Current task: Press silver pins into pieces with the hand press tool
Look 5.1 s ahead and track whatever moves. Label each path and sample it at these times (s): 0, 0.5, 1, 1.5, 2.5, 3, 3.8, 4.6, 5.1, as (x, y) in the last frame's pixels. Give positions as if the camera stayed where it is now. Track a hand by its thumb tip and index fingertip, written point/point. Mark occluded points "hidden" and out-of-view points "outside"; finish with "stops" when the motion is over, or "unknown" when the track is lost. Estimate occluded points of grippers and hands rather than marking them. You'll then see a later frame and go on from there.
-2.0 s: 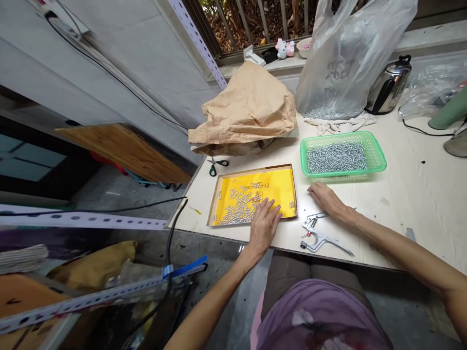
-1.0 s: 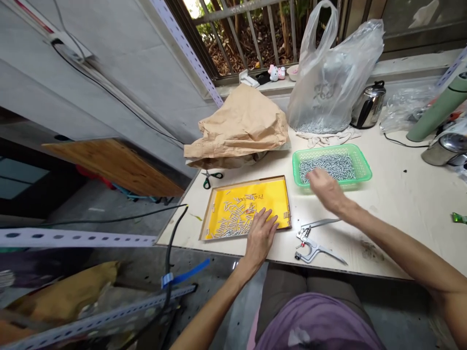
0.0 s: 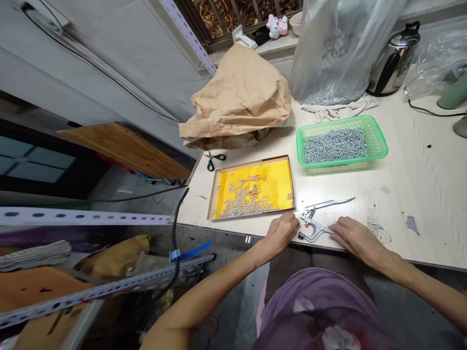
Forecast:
silver hand press pliers: (317, 223) (317, 223) (319, 221) (320, 222) (319, 223) (328, 229) (333, 223) (316, 221) (313, 223)
small silver pin: (299, 222) (288, 193) (288, 196) (308, 231) (308, 233) hidden hidden hidden hidden
left hand: (296, 226)/(294, 230) (286, 190)/(283, 191) (288, 201)/(286, 203) (311, 229)/(304, 233) (309, 234)/(304, 236) (329, 233)/(332, 212) (331, 225)/(333, 212) (324, 250)/(328, 244) (289, 194)/(289, 197)
right hand: (332, 232)/(330, 233) (333, 231)/(329, 234) (335, 231)/(332, 236) (342, 230)/(332, 231) (333, 233)/(329, 202) (337, 231)/(332, 211) (338, 224)/(338, 212) (303, 231)/(305, 231) (311, 182)/(303, 178)

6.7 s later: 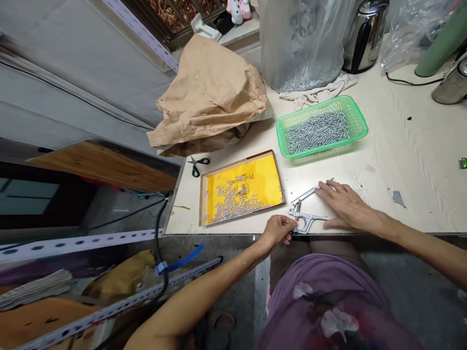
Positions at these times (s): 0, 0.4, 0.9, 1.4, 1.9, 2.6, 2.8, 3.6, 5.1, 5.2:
silver hand press pliers: (306, 213) (307, 214) (318, 213) (318, 211) (302, 213) (298, 214) (298, 214) (307, 212) (319, 213) (319, 213)
left hand: (296, 223)/(297, 227) (296, 220)/(294, 225) (318, 217)/(319, 200) (317, 213)/(317, 202) (341, 242)/(341, 222) (253, 194)/(256, 199) (257, 197)/(260, 201) (297, 222)/(294, 228) (318, 217)/(317, 212) (317, 216)/(315, 214)
right hand: (323, 221)/(315, 193) (324, 219)/(318, 200) (325, 216)/(324, 201) (323, 210)/(321, 200) (316, 191)/(314, 192) (297, 151)/(291, 143) (307, 184)/(307, 183) (325, 222)/(320, 224) (324, 215)/(323, 214) (324, 214)/(322, 216)

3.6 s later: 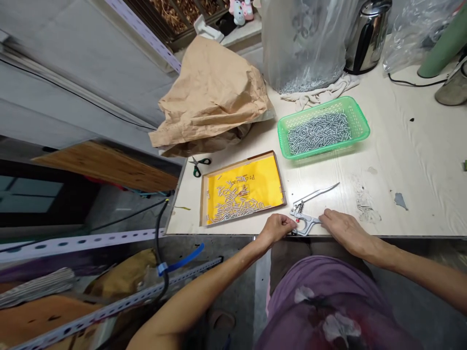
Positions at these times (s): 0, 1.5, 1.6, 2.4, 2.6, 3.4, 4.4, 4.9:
silver hand press pliers: (308, 214) (320, 215) (320, 214) (309, 212) (308, 211) (306, 212) (310, 211) (310, 214)
small silver pin: hidden hidden hidden hidden hidden (282, 190) (299, 221) (300, 225)
left hand: (298, 224)/(295, 229) (319, 218)/(318, 213) (318, 217)/(316, 216) (334, 251)/(345, 238) (299, 238)/(307, 231) (277, 192)/(280, 191) (299, 221)/(294, 228) (302, 225)/(294, 231)
right hand: (326, 224)/(321, 226) (325, 217)/(324, 216) (325, 216)/(323, 217) (300, 218)/(303, 220) (292, 222)/(296, 223) (316, 213)/(318, 213) (331, 221)/(321, 222) (320, 223)/(314, 190)

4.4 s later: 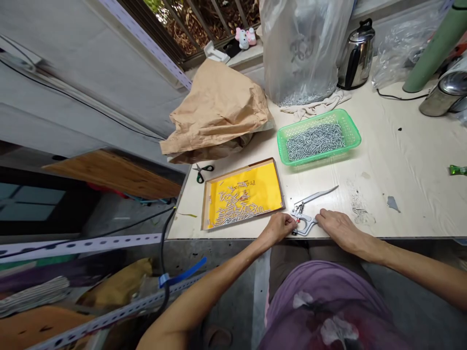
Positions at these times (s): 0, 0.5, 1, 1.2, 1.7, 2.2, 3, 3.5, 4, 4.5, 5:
silver hand press pliers: (307, 214) (307, 217) (311, 219) (315, 217) (315, 215) (304, 215) (296, 216) (301, 217) (306, 214) stops
small silver pin: hidden hidden hidden hidden hidden hidden hidden (286, 222) (300, 225) stops
left hand: (297, 224)/(292, 231) (300, 228)/(292, 234) (309, 225)/(309, 213) (317, 223)/(319, 201) (316, 219)/(315, 209) (337, 245)/(335, 221) (254, 204)/(255, 209) (286, 221)/(285, 225) (303, 224)/(299, 229) (301, 228)/(299, 233) (300, 227)/(296, 235)
right hand: (327, 224)/(319, 225) (317, 226)/(311, 194) (319, 223)/(315, 205) (323, 223)/(318, 202) (322, 217)/(321, 208) (316, 194)/(316, 195) (296, 153)/(294, 144) (316, 223)/(316, 225) (322, 216)/(322, 219) (321, 220)/(317, 209) (321, 217)/(320, 203)

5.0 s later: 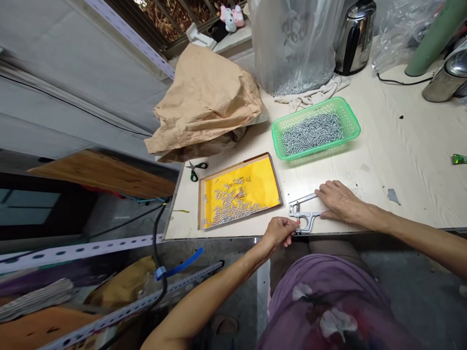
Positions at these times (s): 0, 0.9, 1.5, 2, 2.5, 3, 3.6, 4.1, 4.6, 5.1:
silver hand press pliers: (305, 212) (320, 210) (307, 212) (304, 213) (306, 212) stops
small silver pin: hidden hidden hidden hidden hidden (253, 186) (299, 220) stops
left hand: (299, 223)/(295, 232) (321, 213)/(317, 207) (346, 248)/(341, 218) (346, 250)/(340, 220) (240, 181)/(241, 185) (252, 187)/(254, 189) (303, 222)/(301, 226) (302, 221)/(295, 224) (303, 224)/(297, 228) (302, 224)/(296, 230)
right hand: (320, 213)/(319, 198) (329, 208)/(326, 209) (320, 186)/(318, 188) (286, 223)/(289, 225) (306, 131)/(300, 123) (321, 203)/(317, 205) (307, 221)/(295, 222) (325, 209)/(312, 202) (327, 214)/(323, 191) (327, 218)/(322, 194)

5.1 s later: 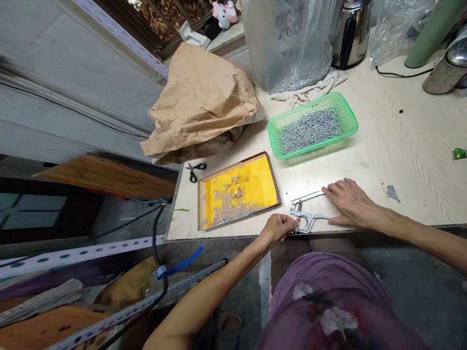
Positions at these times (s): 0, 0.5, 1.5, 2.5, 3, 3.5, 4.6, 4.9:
silver hand press pliers: (306, 212) (321, 213) (311, 212) (302, 212) (295, 216) (295, 216) (306, 212) (307, 212)
left hand: (301, 222)/(295, 229) (327, 218)/(334, 192) (337, 231)/(340, 216) (325, 258)/(327, 247) (236, 195)/(240, 194) (243, 192)/(247, 194) (297, 223)/(296, 228) (299, 223)/(295, 229)
right hand: (326, 217)/(320, 193) (334, 219)/(329, 196) (340, 205)/(338, 197) (286, 213)/(287, 214) (271, 198)/(271, 204) (308, 211)/(307, 210) (327, 218)/(324, 224) (324, 219)/(319, 190)

